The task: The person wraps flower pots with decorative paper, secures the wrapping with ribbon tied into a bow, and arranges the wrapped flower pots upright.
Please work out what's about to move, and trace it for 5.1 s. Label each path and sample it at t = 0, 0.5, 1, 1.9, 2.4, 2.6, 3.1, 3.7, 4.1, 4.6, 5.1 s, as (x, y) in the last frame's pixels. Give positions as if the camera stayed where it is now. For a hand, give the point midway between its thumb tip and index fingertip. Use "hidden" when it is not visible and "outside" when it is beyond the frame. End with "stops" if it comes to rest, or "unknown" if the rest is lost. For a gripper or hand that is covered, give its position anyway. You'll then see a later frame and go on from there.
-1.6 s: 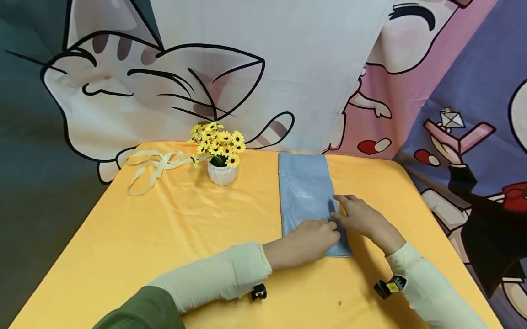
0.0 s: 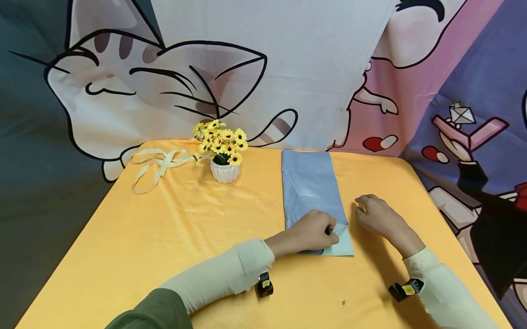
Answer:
blue wrapping paper sheet: (313, 199) (315, 199) (303, 199) (302, 200) (298, 199) stops
left hand: (329, 236) (315, 226) (303, 217) (274, 215) (257, 213) (258, 220) (247, 235) (248, 238) (254, 224) (266, 209) (266, 208)
right hand: (356, 205) (344, 209) (322, 208) (314, 215) (332, 220) (336, 221) (338, 221) (339, 220) (331, 221) (327, 225) (326, 224)

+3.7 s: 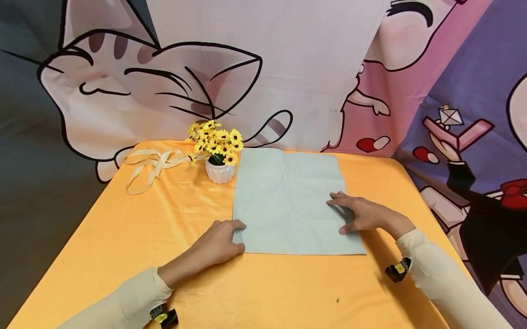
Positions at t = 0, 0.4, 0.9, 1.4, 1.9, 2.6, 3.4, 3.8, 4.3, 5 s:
white pot of yellow flowers: (219, 155) (219, 155) (219, 155) (219, 155) (219, 155) (219, 155) (219, 154) (220, 153) (216, 147) (244, 150)
left hand: (243, 238) (250, 224) (261, 209) (261, 208) (235, 195) (215, 170) (220, 165) (221, 162) (217, 158) (244, 160)
right hand: (333, 219) (326, 221) (321, 224) (321, 224) (325, 225) (331, 236) stops

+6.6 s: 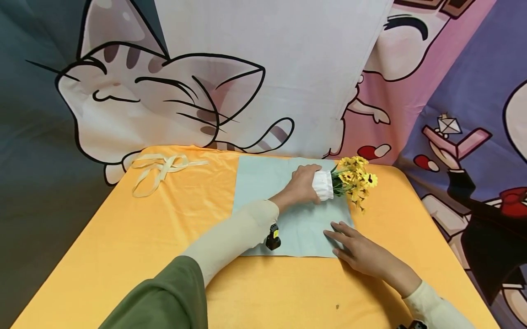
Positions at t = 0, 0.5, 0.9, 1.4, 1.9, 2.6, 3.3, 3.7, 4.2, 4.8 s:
blue wrapping paper sheet: (292, 210) (292, 210) (292, 210) (292, 210) (292, 210) (292, 210) (292, 203) (299, 203) (303, 203) (321, 205)
white pot of yellow flowers: (340, 183) (344, 191) (345, 191) (344, 190) (341, 190) (337, 187) stops
left hand: (321, 184) (326, 190) (328, 190) (327, 189) (319, 187) (249, 190) (238, 190) (243, 181) (267, 157) (307, 146)
right hand: (328, 243) (328, 242) (328, 242) (328, 242) (328, 243) (330, 208) (327, 188) stops

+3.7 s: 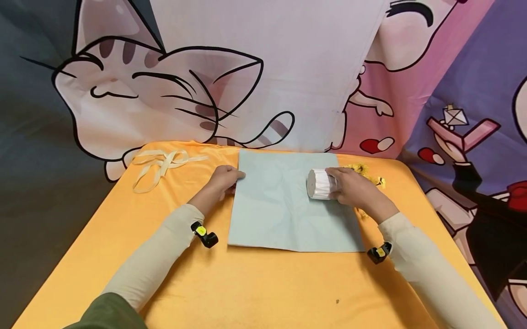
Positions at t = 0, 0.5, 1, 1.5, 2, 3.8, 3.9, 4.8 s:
blue wrapping paper sheet: (291, 200) (293, 199) (313, 202) (328, 189) (317, 202) (333, 189) (333, 189) (336, 196)
white pot of yellow flowers: (332, 185) (331, 185) (335, 185) (358, 170) (334, 184) hidden hidden hidden
left hand: (243, 177) (266, 152) (306, 141) (315, 144) (309, 180) (313, 174) stops

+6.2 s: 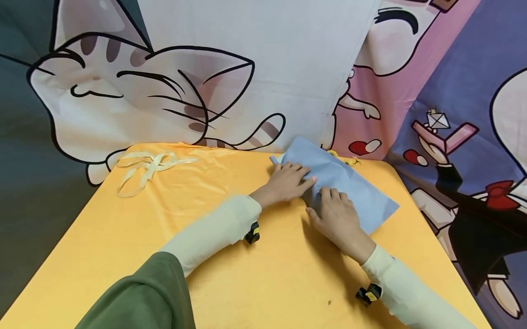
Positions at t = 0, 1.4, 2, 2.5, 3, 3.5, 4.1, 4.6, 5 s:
blue wrapping paper sheet: (335, 181) (320, 175) (317, 176) (315, 177) (315, 178) (315, 178) (298, 173) (261, 182) (253, 192)
white pot of yellow flowers: (335, 154) (322, 150) (317, 150) (316, 151) (315, 151) (315, 151) (297, 144) (262, 151) (254, 160)
left hand: (314, 174) (319, 179) (315, 176) (308, 178) (307, 182) (306, 182) (290, 176) (254, 187) (245, 198)
right hand: (316, 202) (317, 181) (321, 181) (321, 184) (320, 183) (320, 185) (301, 179) (268, 190) (261, 199)

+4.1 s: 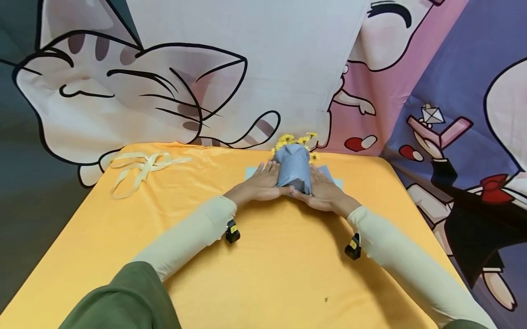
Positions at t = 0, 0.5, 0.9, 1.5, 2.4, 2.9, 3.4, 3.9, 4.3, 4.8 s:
blue wrapping paper sheet: (294, 171) (256, 180) (249, 191) (250, 191) (246, 195) (245, 196) (242, 198) (237, 196) stops
white pot of yellow flowers: (292, 142) (256, 149) (248, 159) (249, 161) (244, 159) (245, 158) stops
left hand: (286, 174) (249, 185) (241, 197) (240, 197) (235, 200) (236, 200) (207, 192) (207, 195) (209, 177) (214, 163)
right hand: (297, 177) (264, 188) (256, 198) (259, 201) (248, 180) (246, 183) stops

